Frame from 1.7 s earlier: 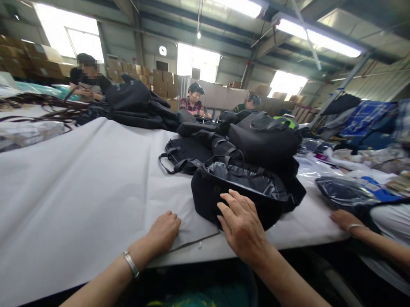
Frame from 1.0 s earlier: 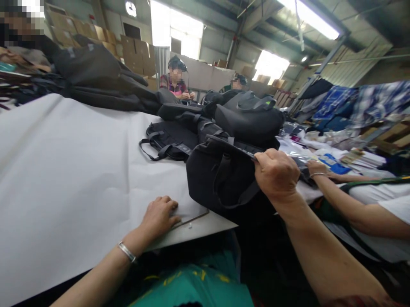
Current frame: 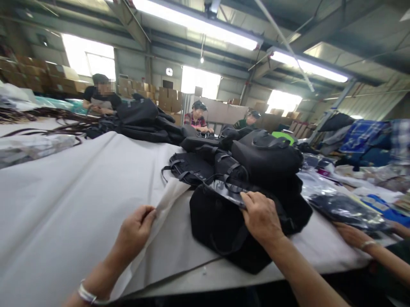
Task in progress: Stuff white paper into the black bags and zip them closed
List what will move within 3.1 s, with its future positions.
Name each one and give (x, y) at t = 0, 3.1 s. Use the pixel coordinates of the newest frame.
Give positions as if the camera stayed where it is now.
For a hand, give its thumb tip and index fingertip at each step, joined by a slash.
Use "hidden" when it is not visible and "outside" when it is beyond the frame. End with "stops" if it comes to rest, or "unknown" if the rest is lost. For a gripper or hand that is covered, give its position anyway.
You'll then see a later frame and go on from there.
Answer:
black zip bag with silver lining: (231, 223) (271, 234)
large white paper sheet: (90, 209) (181, 191)
left hand: (157, 211)/(157, 216) (215, 301)/(224, 262)
right hand: (245, 203)/(242, 195) (204, 279)/(212, 196)

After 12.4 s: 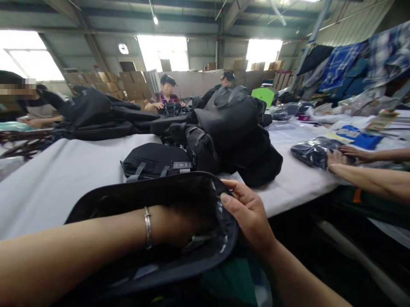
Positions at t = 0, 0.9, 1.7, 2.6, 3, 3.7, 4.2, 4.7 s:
black zip bag with silver lining: (154, 235) (164, 221) (158, 234) (172, 225) (178, 225) (177, 230) (170, 226) (164, 226)
left hand: (200, 231)/(212, 227) (189, 196)/(202, 189) (193, 207)/(200, 194) (229, 190)/(232, 182) (236, 196)/(233, 190) (240, 192)/(234, 195) (239, 187)/(232, 191) (208, 178)/(195, 181)
right hand: (218, 194)/(213, 186) (241, 186)/(231, 177) (192, 186)/(192, 171) (240, 193)/(240, 192) (239, 190)/(241, 183) (243, 184)/(243, 187) (243, 181)/(240, 190) (226, 174)/(230, 175)

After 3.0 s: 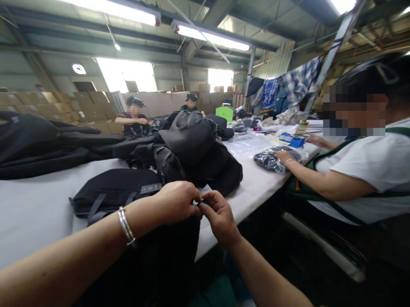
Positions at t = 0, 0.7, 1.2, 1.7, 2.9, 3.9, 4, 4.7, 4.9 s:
black zip bag with silver lining: (144, 260) (142, 265) (134, 262) (135, 260) (181, 233) (88, 70) (116, 80) (209, 112) (209, 112)
left hand: (198, 211)/(196, 206) (200, 207)/(196, 211) (199, 202)/(194, 208) (165, 202)/(150, 208) (36, 268)/(23, 294) outside/(22, 80) unknown
right hand: (199, 205)/(202, 198) (200, 199)/(204, 201) (202, 196)/(203, 205) (185, 193)/(191, 193) (197, 198)/(205, 195) (244, 170)/(240, 166) (252, 160)/(250, 162) (235, 142)/(235, 130) (206, 196)/(201, 185)

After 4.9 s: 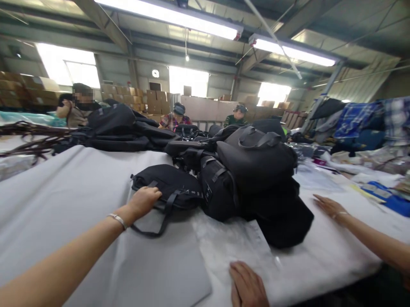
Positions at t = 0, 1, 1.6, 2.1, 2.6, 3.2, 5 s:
black zip bag with handles and tag: (168, 188) outside outside outside (243, 293) (245, 271) (182, 246)
large white paper sheet: (80, 205) (80, 205) (80, 205) (80, 205) (80, 205) (80, 205) outside
right hand: (273, 249)/(271, 232) (270, 299)/(264, 273) outside outside outside (289, 269)/(284, 243) (145, 219)/(161, 191)

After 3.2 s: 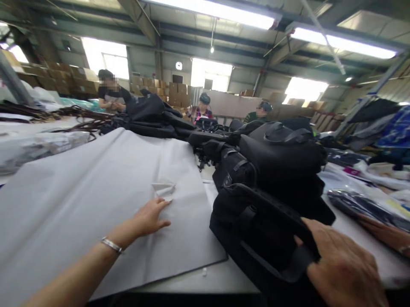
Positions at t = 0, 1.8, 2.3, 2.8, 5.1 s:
black zip bag with handles and tag: (263, 239) (210, 211) stops
large white paper sheet: (109, 205) (66, 211) (75, 217) (96, 215) (253, 171)
left hand: (168, 224)/(171, 205) (129, 221)/(130, 227) unknown
right hand: (305, 240)/(302, 222) (190, 181)/(198, 165) (143, 178)/(139, 185) (158, 182)/(159, 183) (239, 247)/(238, 221)

